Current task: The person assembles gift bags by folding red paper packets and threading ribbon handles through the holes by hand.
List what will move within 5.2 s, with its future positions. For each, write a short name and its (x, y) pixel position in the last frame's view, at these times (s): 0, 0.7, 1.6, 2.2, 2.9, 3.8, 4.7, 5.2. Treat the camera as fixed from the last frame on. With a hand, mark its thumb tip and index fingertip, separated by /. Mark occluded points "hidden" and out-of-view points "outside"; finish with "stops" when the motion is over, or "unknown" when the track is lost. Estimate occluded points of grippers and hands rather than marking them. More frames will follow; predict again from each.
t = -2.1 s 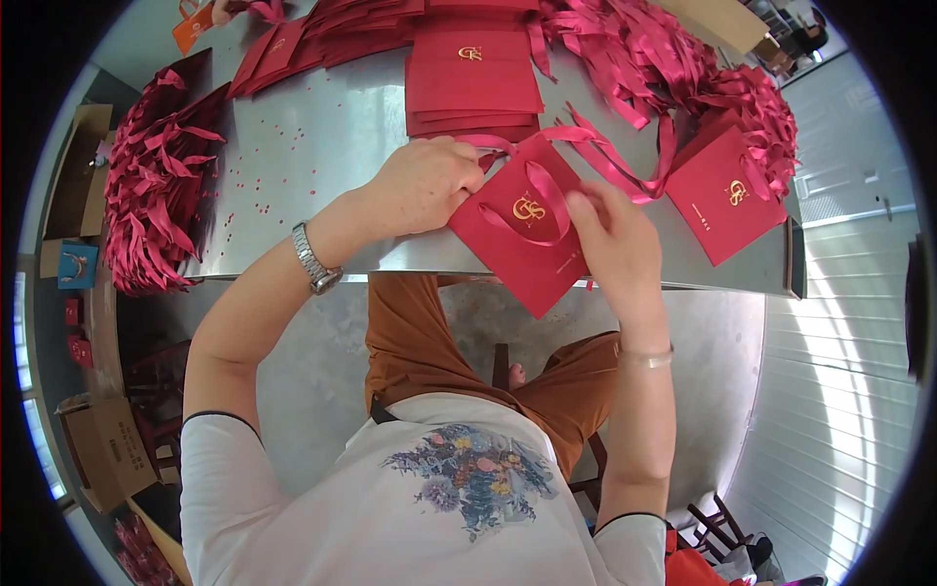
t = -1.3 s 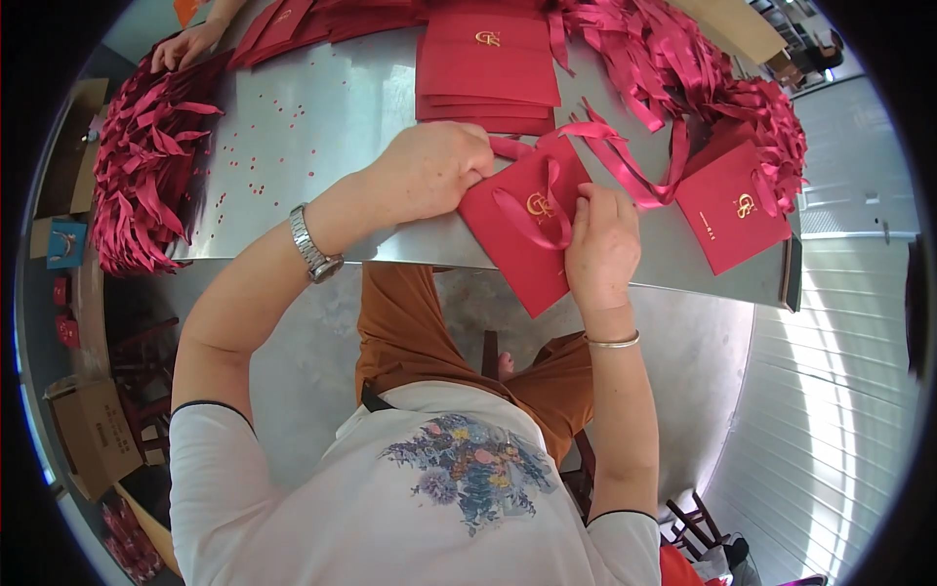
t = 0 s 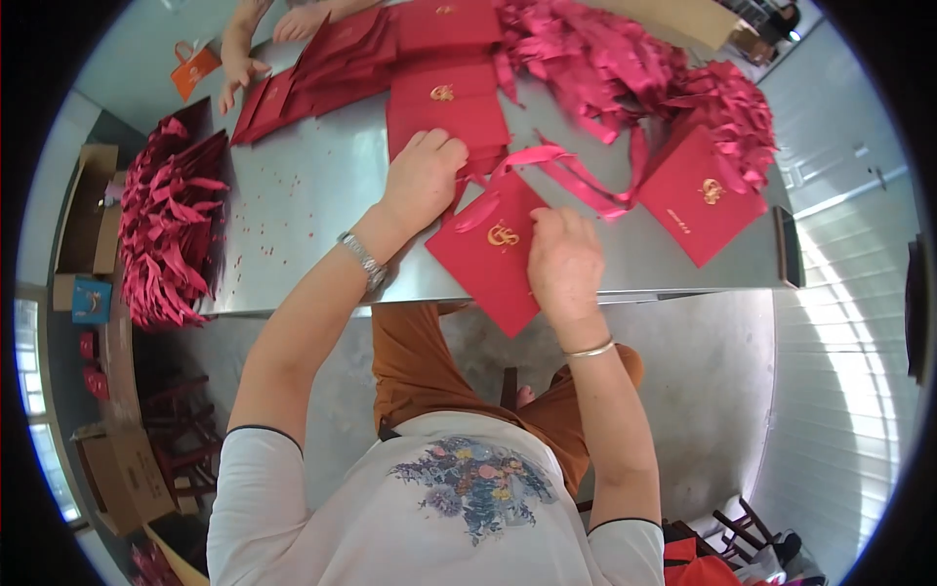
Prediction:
red gift bag with ribbon handles: (495, 252) (517, 262) (691, 198) (699, 183) (715, 161) (725, 182) stops
stack of red gift bags with ribbon handles: (706, 179) (706, 179) (706, 179) (708, 163) (722, 144) (730, 155) stops
left hand: (457, 158)/(457, 151) (454, 309)/(456, 295) (610, 185)/(616, 150) (664, 189)/(649, 161) (688, 168)/(676, 150) (600, 272)/(624, 240) (585, 243)/(645, 228) (599, 267)/(627, 223)
right hand: (541, 232)/(540, 216) (550, 243)/(583, 218) (707, 222)/(724, 223) (681, 240)/(734, 218) (706, 212)/(749, 195) (617, 380)/(644, 369) (618, 439)/(635, 440) (619, 449)/(628, 450)

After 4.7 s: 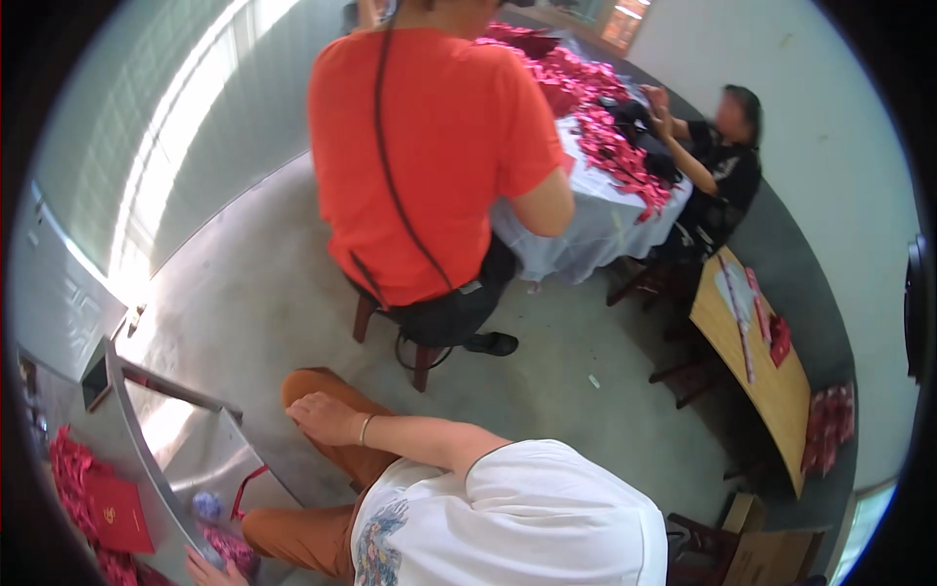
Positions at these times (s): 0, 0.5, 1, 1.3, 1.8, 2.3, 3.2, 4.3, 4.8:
left hand: (226, 566)/(182, 545) (225, 557)/(191, 557) (230, 558)/(190, 558) (230, 562)/(191, 560) (232, 561)/(192, 559) (231, 562)/(192, 557) (230, 567)/(193, 556) outside outside
right hand: (303, 426)/(292, 412) (312, 412)/(307, 402) (312, 415)/(304, 403) (312, 415)/(303, 402) (314, 416)/(302, 403) (312, 416)/(303, 404) (308, 421)/(300, 412) (206, 569)/(183, 569) outside

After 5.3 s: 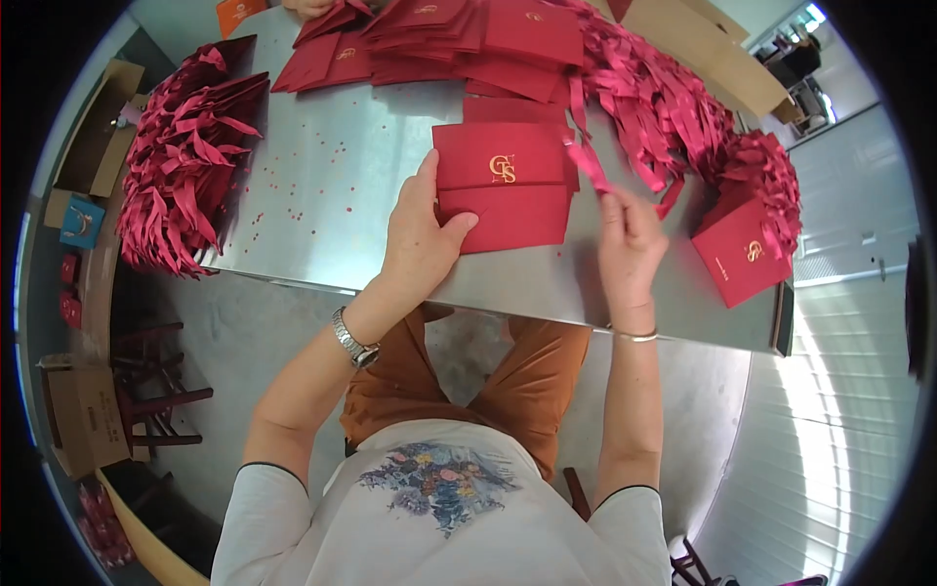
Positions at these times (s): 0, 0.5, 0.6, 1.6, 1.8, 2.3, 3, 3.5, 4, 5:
flat red paper bag with gold logo: (501, 188) (517, 207) (516, 205) (519, 273) (525, 297) (528, 303) (526, 304) (530, 299) (517, 296) (513, 311)
pink satin ribbon: (608, 188) (615, 260) (609, 259) (627, 266) (633, 271) (636, 278) (634, 274) (636, 255) (640, 258) (555, 264)
left hand: (468, 217)/(436, 156) (498, 170)/(504, 141) (499, 169)/(505, 148) (530, 221)/(540, 217) (541, 243)/(551, 239) (548, 262)/(553, 258) (545, 258)/(555, 247) (551, 247)/(566, 240) (550, 249)/(566, 247) (477, 258)/(477, 243)
right hand: (604, 197)/(605, 189) (526, 227)/(535, 202) (513, 215)/(522, 195) (558, 250)/(560, 241) (568, 262)/(569, 254) (583, 273)/(586, 266) (571, 263)/(574, 261) (568, 260)/(577, 249) (560, 264)/(578, 256) (551, 276)/(566, 258)

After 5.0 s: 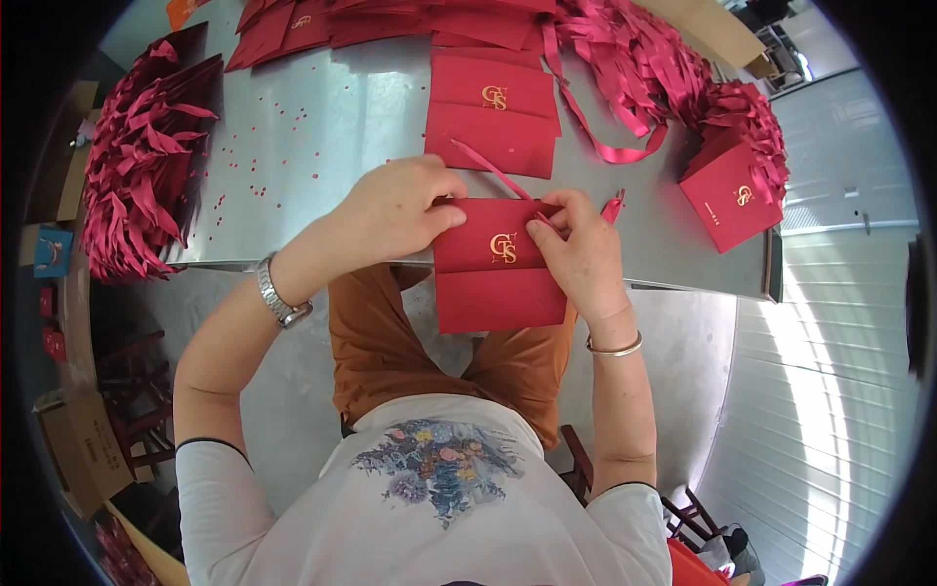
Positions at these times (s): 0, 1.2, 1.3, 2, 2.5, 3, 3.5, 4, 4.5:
flat red paper bag with gold logo: (499, 264) (489, 240) (491, 236) (496, 244) (487, 252) (499, 260) stops
left hand: (454, 212)/(452, 196) (423, 206)/(415, 199) (427, 201)/(418, 193) (438, 200)/(431, 193) (439, 213)/(436, 204) (458, 224)/(451, 217) (458, 228)/(460, 215) (463, 250)/(468, 231) (458, 233)/(462, 227)
right hand: (535, 224)/(549, 204) (629, 240)/(624, 223) (636, 256)/(633, 240) (519, 281)/(532, 273) (470, 221)/(492, 240) (470, 221)/(482, 224) (478, 230)/(487, 224) (494, 224)/(506, 218) (506, 237)/(516, 227)

